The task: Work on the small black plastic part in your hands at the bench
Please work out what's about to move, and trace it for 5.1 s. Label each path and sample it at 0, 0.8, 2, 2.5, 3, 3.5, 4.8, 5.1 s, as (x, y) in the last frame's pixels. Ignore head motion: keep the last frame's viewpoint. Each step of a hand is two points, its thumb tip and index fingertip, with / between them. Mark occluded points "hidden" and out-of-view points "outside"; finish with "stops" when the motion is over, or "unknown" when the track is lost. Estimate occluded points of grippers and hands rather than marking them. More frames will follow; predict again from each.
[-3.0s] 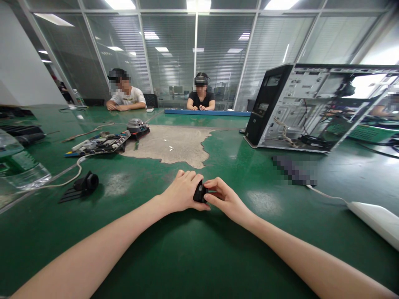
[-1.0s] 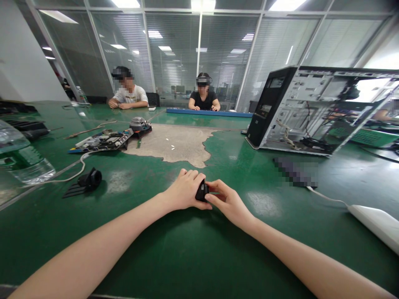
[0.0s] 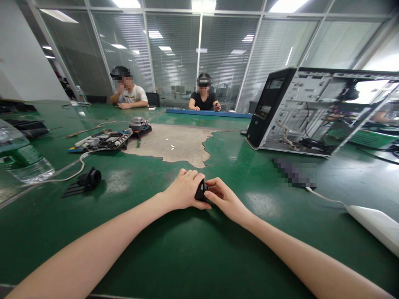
right hand: (206, 192)/(205, 188) (204, 201)/(207, 190) (205, 198)/(206, 190) stops

